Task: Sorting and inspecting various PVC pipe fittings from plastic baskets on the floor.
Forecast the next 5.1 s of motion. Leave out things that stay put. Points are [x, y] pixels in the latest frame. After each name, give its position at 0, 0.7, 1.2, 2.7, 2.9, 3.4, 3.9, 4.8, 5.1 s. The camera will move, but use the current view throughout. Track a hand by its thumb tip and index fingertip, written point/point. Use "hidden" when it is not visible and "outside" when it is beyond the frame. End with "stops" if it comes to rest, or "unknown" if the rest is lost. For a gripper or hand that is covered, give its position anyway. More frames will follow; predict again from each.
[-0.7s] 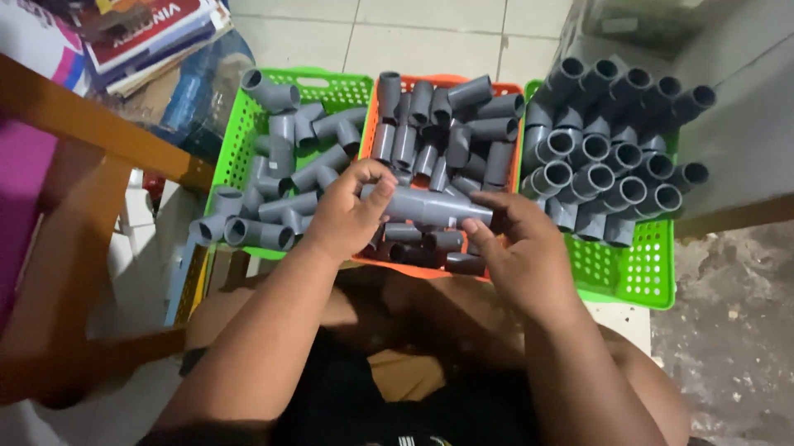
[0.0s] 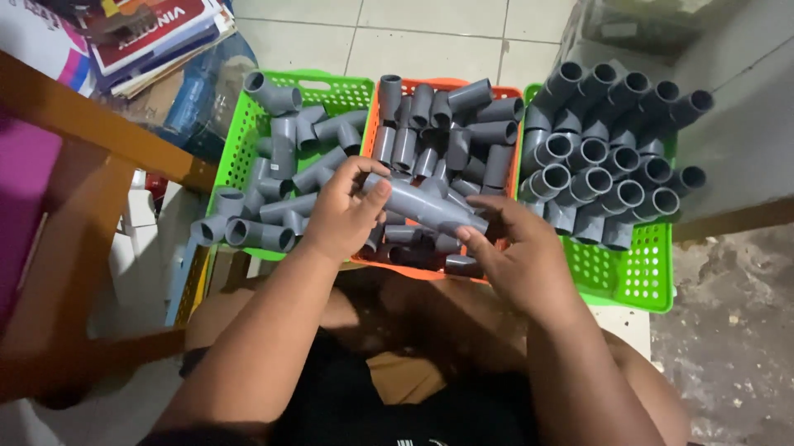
gray PVC tee fitting with white label: [423, 204] [423, 212] [421, 214] [425, 208] [425, 208] [419, 212] [422, 222] stops
left hand: [386, 180]/[385, 177] [378, 176]/[390, 186] [369, 170]/[385, 186] [372, 168]/[389, 182] [369, 168]/[387, 183] [358, 194]/[369, 193] [386, 222]/[380, 200] [365, 183]/[385, 191] [367, 183]/[388, 191]
right hand: [462, 236]/[468, 205] [467, 226]/[469, 207] [462, 233]/[463, 213] [464, 232]/[474, 202] [483, 216]/[478, 202] [464, 252]/[486, 199] [489, 218]/[480, 219] [458, 238]/[470, 199] [437, 249]/[448, 205]

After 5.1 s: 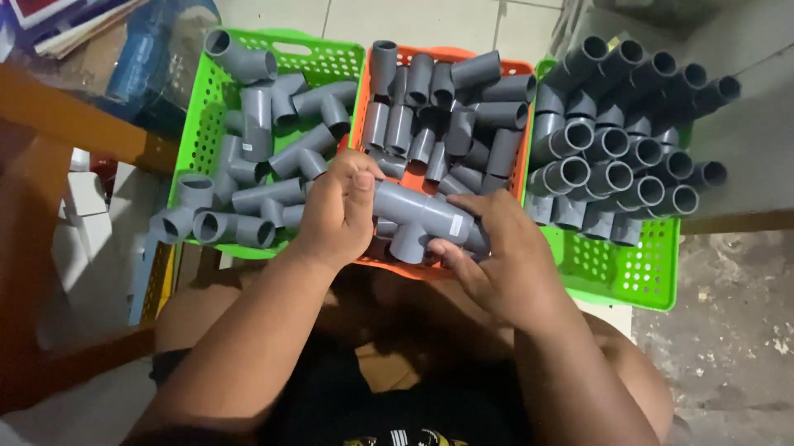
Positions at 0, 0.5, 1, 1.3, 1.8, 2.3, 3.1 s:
left hand: [359, 173]/[381, 180] [348, 168]/[376, 179] [346, 163]/[369, 177] [339, 155]/[367, 172] [341, 153]/[367, 168] [349, 152]/[372, 167] [369, 169]/[381, 177]
right hand: [435, 247]/[449, 198] [439, 241]/[450, 207] [481, 214]/[472, 245] [455, 236]/[466, 205] [453, 238]/[473, 198] [451, 244]/[468, 203] [481, 239]/[484, 206]

